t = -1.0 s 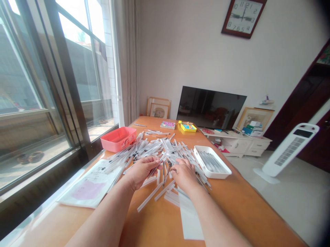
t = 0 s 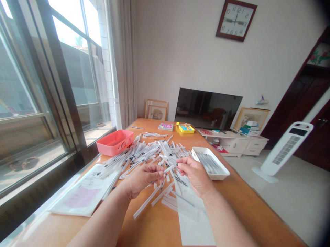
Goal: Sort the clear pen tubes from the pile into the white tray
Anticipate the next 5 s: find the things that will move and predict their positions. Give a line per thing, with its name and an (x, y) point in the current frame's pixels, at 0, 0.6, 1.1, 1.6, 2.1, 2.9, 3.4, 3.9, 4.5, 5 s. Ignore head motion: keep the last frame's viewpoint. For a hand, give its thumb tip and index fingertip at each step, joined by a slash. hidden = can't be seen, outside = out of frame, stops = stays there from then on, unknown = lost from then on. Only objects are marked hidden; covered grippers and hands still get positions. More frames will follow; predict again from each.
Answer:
left hand: (165, 174)/(166, 175) (165, 174)/(165, 177) (165, 174)/(164, 178) (165, 174)/(165, 179) (169, 177)/(169, 180) (169, 176)/(167, 181) (170, 175)/(168, 178) (168, 173)/(167, 177) (169, 172)/(170, 182) (170, 171)/(168, 179)
right hand: (180, 165)/(177, 163) (179, 166)/(176, 164) (178, 167)/(175, 165) (177, 168)/(174, 165) (176, 164)/(181, 173) (177, 163)/(181, 174) (178, 161)/(179, 173) (178, 162)/(176, 170) (181, 158)/(179, 167) (182, 158)/(180, 167)

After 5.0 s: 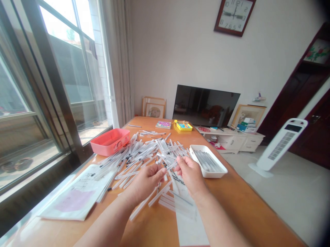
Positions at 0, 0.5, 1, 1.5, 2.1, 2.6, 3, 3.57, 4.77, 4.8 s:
clear pen tube: (170, 167) (170, 168) (170, 168) (171, 166) (177, 163) (182, 160) (183, 159) (180, 160) (172, 158) (172, 158)
left hand: (167, 171)/(164, 180) (167, 174)/(163, 179) (168, 173)/(164, 183) (168, 172)/(165, 181) (153, 168)/(153, 169) (166, 178)/(168, 176) (166, 180)/(169, 177) (163, 166)/(159, 167) (157, 163)/(158, 157) (157, 163)/(159, 157)
right hand: (179, 157)/(177, 166) (179, 157)/(177, 165) (179, 157)/(178, 165) (182, 155)/(177, 162) (189, 155)/(189, 159) (192, 154)/(192, 157) (196, 152)/(196, 156) (190, 155)/(193, 158) (186, 155)/(186, 157) (186, 155)/(186, 157)

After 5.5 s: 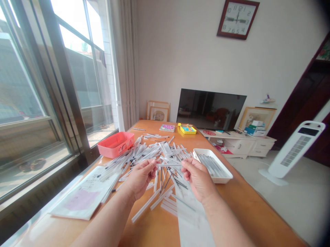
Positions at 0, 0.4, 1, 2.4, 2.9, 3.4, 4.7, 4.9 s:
clear pen tube: (170, 165) (160, 169) (158, 170) (158, 172) (166, 164) (215, 155) (182, 160) (211, 149)
left hand: (156, 162)/(159, 164) (151, 158)/(155, 162) (153, 159)/(156, 161) (156, 161)/(157, 162) (156, 160)/(157, 157) (155, 160)/(155, 162) (175, 174)/(176, 171) (170, 169)/(170, 167)
right hand: (183, 162)/(183, 165) (167, 175)/(166, 177) (165, 177)/(161, 180) (164, 180)/(161, 180) (176, 172)/(173, 168) (222, 163)/(220, 160) (184, 157)/(181, 158) (212, 145)/(209, 143)

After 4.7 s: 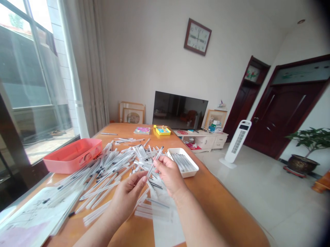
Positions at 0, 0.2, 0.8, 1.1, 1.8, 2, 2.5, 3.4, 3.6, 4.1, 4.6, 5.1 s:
clear pen tube: (155, 163) (180, 149) (185, 160) hidden hidden hidden hidden hidden hidden hidden hidden hidden
thin black pen refill: (141, 188) (141, 188) (141, 188) (141, 188) (141, 188) (141, 188) (141, 188) (141, 188) (140, 190) (142, 184) (158, 164) (159, 163)
clear pen barrel: hidden hidden hidden hidden hidden hidden hidden (126, 191) (126, 191) (126, 191) (129, 181) (132, 179)
left hand: (148, 179)/(149, 175) (142, 175)/(143, 172) (139, 173)/(140, 174) (139, 173)/(140, 173) (138, 174)/(139, 172) (137, 174)/(138, 174) (135, 172)/(136, 174) (131, 175)/(132, 174) (130, 177)/(132, 176) (128, 174)/(128, 173) (130, 184)/(128, 186) (130, 185)/(127, 190)
right hand: (156, 160)/(154, 161) (180, 145)/(179, 143) (188, 157)/(188, 158) (190, 158)/(188, 160) (179, 162)/(177, 160) (180, 162)/(179, 159) (182, 161)/(180, 158) (156, 181)/(154, 183) (148, 184)/(142, 183) (150, 180)/(145, 182) (156, 167)/(155, 168) (157, 168)/(156, 168)

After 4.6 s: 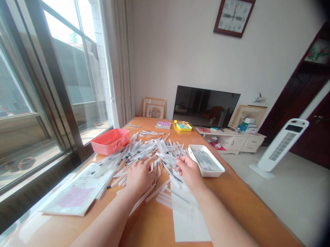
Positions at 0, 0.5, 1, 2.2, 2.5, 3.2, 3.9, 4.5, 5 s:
thin black pen refill: (180, 157) (181, 156) (182, 160) (171, 162) (167, 161) (163, 163) hidden hidden hidden
clear pen barrel: (152, 168) (155, 167) (151, 159) (156, 165) (155, 163) (157, 163) (150, 159) stops
left hand: (152, 171)/(150, 172) (152, 172)/(150, 177) (155, 163)/(153, 160) (156, 164)/(155, 163) (154, 163)/(153, 162) (155, 164)/(154, 163) (146, 160)/(146, 159) stops
right hand: (178, 160)/(177, 161) (179, 161)/(177, 160) (182, 159)/(183, 160) (171, 162)/(170, 160) (181, 157)/(178, 157) (171, 162)/(171, 166) (175, 168)/(170, 168) (169, 170)/(170, 172) (169, 166)/(167, 163)

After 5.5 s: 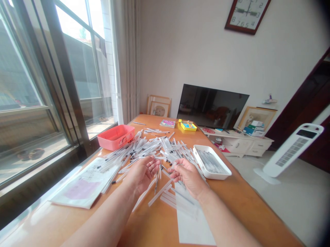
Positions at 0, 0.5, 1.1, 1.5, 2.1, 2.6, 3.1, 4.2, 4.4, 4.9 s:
clear pen barrel: (157, 158) (157, 159) (158, 167) (160, 172) (162, 175) (163, 175) (163, 175) (157, 176) (159, 171) (163, 163)
left hand: (154, 159)/(153, 157) (154, 159)/(153, 157) (156, 160)/(158, 159) (164, 167)/(172, 170) (167, 170)/(174, 175) (168, 170)/(176, 176) (170, 170)/(173, 177) (165, 168)/(165, 170) (159, 161)/(160, 164) (162, 158)/(163, 164)
right hand: (175, 165)/(175, 165) (176, 168)/(177, 167) (178, 163)/(177, 161) (182, 160)/(182, 161) (181, 160)/(180, 163) (179, 161)/(180, 166) (179, 160)/(178, 166) (174, 162)/(171, 160) (167, 173)/(164, 164) (170, 165)/(168, 164)

